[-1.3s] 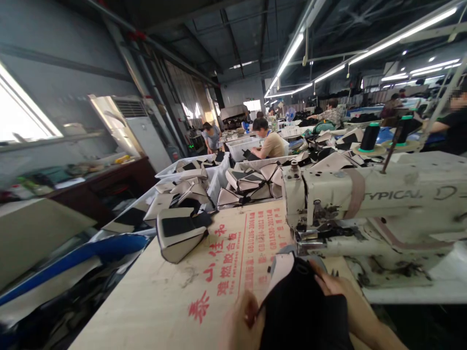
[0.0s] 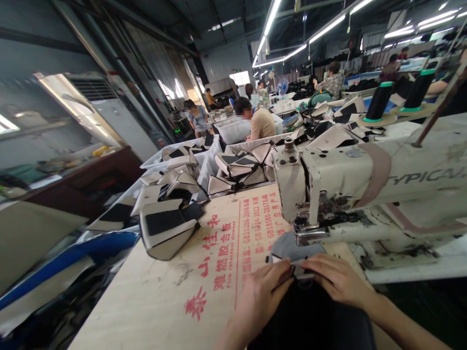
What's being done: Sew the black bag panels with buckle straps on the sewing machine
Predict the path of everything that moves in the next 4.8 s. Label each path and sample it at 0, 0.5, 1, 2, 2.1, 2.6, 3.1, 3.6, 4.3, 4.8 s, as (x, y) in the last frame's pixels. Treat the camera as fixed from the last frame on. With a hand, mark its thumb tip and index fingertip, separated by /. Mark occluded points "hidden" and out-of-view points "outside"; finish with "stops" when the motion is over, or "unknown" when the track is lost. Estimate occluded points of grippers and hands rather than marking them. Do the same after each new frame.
black and beige bag panel with buckle strap: (308, 313) (317, 309) (315, 312) (315, 310) (315, 309) (313, 305) (313, 316) (308, 318) (306, 307) (303, 321)
left hand: (290, 284)/(294, 267) (286, 289)/(303, 279) (292, 289)/(304, 284) (293, 285)/(305, 282) (293, 284)/(304, 281) (297, 278)/(299, 275) (293, 272)/(301, 268) (289, 274)/(299, 272) (290, 265)/(299, 263) (279, 274)/(285, 263)
right hand: (315, 276)/(301, 270) (317, 283)/(302, 274) (320, 285)/(306, 281) (320, 287)/(308, 283) (320, 292)/(306, 282) (307, 263)/(313, 270) (313, 277)/(309, 268) (313, 276)/(307, 272) (309, 265)/(299, 260) (303, 259)/(297, 263)

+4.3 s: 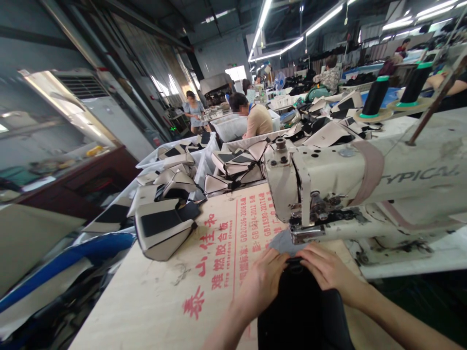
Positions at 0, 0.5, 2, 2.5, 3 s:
black and beige bag panel with buckle strap: (301, 307) (297, 322) (267, 292) (264, 299) (260, 287)
left hand: (285, 266)/(294, 264) (273, 275)/(281, 264) (298, 283)/(305, 276) (301, 231)/(281, 238) (288, 229)/(286, 242)

